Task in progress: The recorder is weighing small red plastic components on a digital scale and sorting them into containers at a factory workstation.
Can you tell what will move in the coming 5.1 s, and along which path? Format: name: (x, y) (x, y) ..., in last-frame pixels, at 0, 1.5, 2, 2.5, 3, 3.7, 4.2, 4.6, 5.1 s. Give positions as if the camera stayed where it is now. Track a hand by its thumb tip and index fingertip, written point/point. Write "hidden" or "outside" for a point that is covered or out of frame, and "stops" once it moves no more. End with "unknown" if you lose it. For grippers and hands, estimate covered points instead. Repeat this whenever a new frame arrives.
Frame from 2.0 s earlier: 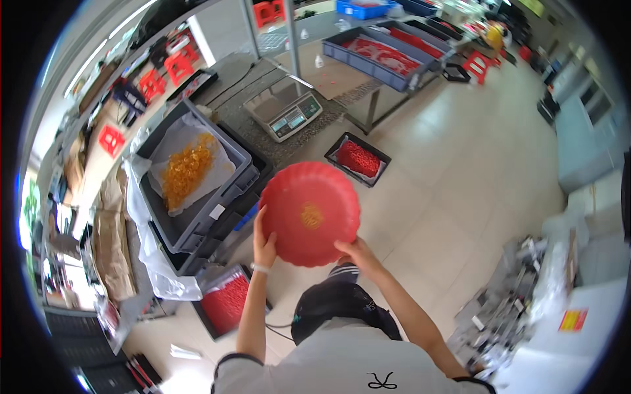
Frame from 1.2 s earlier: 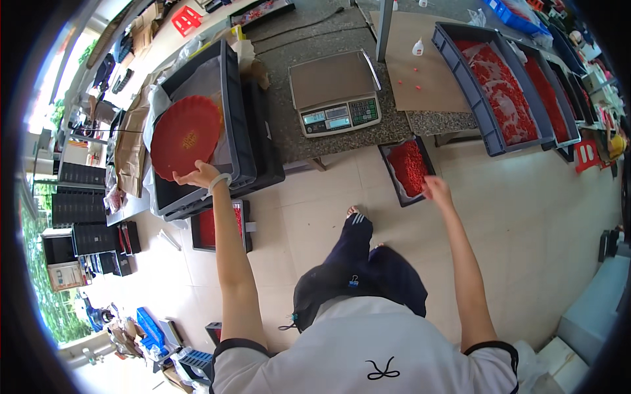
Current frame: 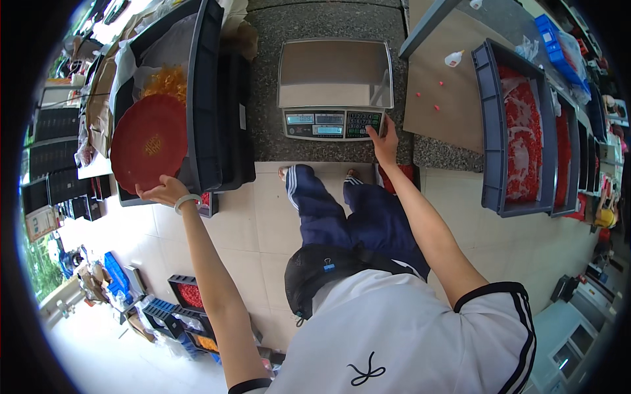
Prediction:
right hand: (369, 126)/(384, 113) (506, 170)/(515, 169) (508, 172)/(511, 170) (519, 169)/(521, 165) (435, 72)/(420, 73) (503, 183)/(506, 182) (505, 142)/(502, 135) (392, 82)/(390, 66) (494, 184)/(502, 180)

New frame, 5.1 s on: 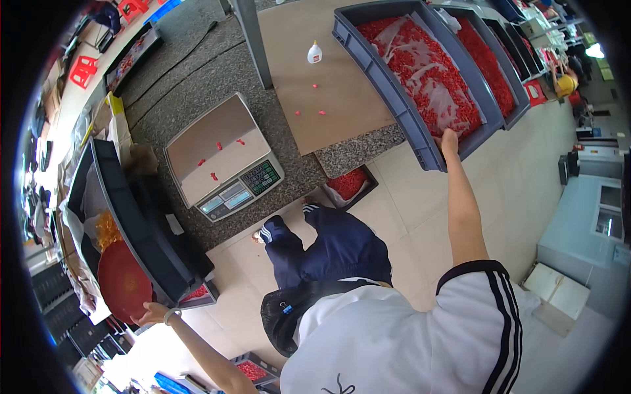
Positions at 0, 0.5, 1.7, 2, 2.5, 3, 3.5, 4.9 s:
left hand: (144, 304)/(133, 315) (144, 302)/(133, 313) (144, 305)/(134, 316) (144, 305)/(134, 316) (143, 303)/(133, 313) (141, 285)/(128, 293) (146, 305)/(132, 313) (142, 305)/(132, 316)
right hand: (435, 137)/(441, 128) (449, 127)/(447, 126) (433, 134)/(439, 125) (433, 138)/(438, 135) (439, 130)/(441, 128) (439, 124)/(441, 125) (265, 148)/(262, 142) (450, 135)/(448, 127)

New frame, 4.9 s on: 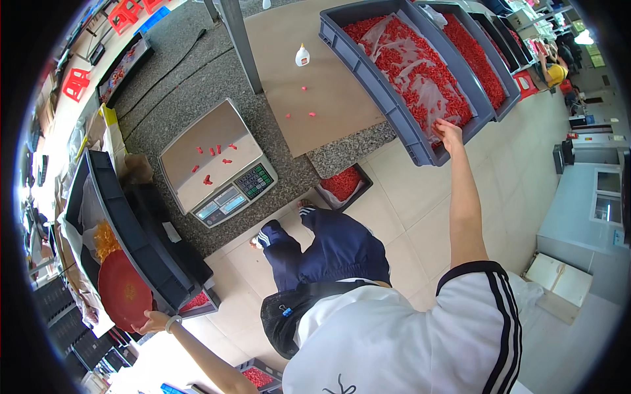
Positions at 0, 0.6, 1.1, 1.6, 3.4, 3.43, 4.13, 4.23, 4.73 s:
pinch of small red plastic components: hidden (438, 114) (338, 94) (213, 148) hidden hidden hidden hidden hidden
right hand: (438, 126)/(436, 119) (440, 114)/(438, 108) (346, 90)/(337, 88) (253, 114)/(248, 111) (339, 84)/(336, 82) (370, 81)/(368, 79) (433, 123)/(433, 121) (436, 122)/(433, 118) (417, 122)/(422, 124)

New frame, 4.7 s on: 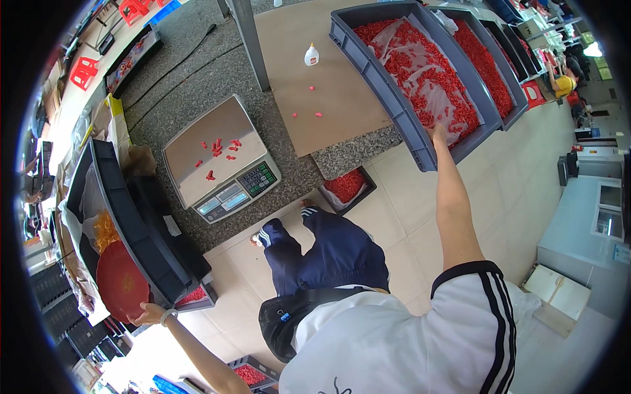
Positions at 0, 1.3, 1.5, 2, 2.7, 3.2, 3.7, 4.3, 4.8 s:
right hand: (424, 127)/(429, 130) (427, 132)/(434, 129) (425, 135)/(432, 132) (436, 133)/(435, 128) (448, 110)/(445, 108) (249, 116)/(243, 119) (442, 121)/(446, 118) (436, 128)/(436, 126) (350, 107)/(340, 106)

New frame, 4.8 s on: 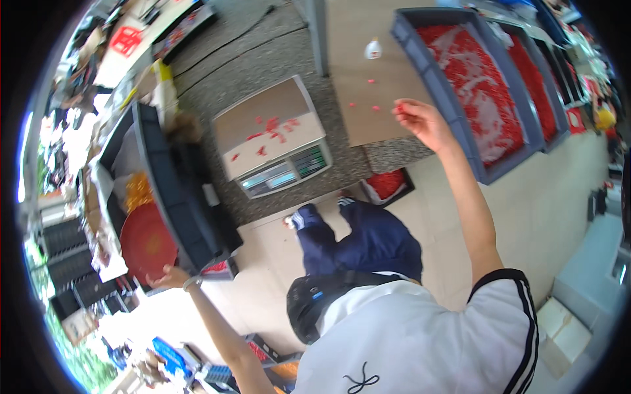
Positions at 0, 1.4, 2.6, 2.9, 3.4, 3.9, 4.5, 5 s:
right hand: (410, 105)/(400, 102) (471, 136)/(475, 136) (343, 123)/(342, 113) (325, 200)/(313, 169) (315, 184)/(306, 153) (322, 189)/(308, 165) (322, 189)/(305, 167) (330, 188)/(309, 167)

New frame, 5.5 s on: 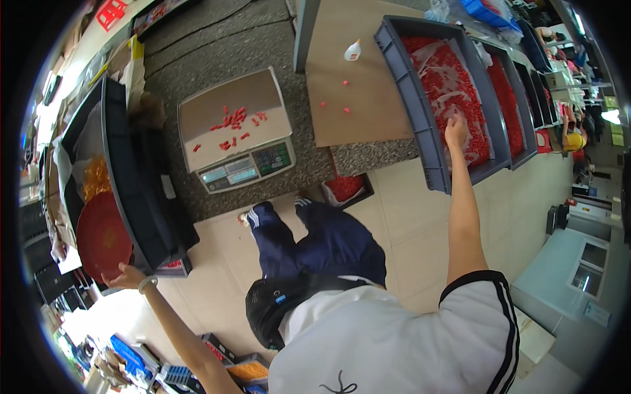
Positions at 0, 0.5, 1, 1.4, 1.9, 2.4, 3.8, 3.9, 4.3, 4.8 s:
handful of small red plastic components: hidden hidden hidden hidden (459, 140) (280, 108) (263, 125) (265, 123) (272, 98) (275, 134)
right hand: (445, 117)/(453, 110) (442, 120)/(445, 117) (452, 130)/(446, 130) (451, 131)/(446, 129) (458, 130)/(456, 127) (284, 101)/(274, 107) (263, 117)/(253, 127) (252, 108)/(242, 119) (263, 80)/(251, 98) (275, 116)/(255, 128)

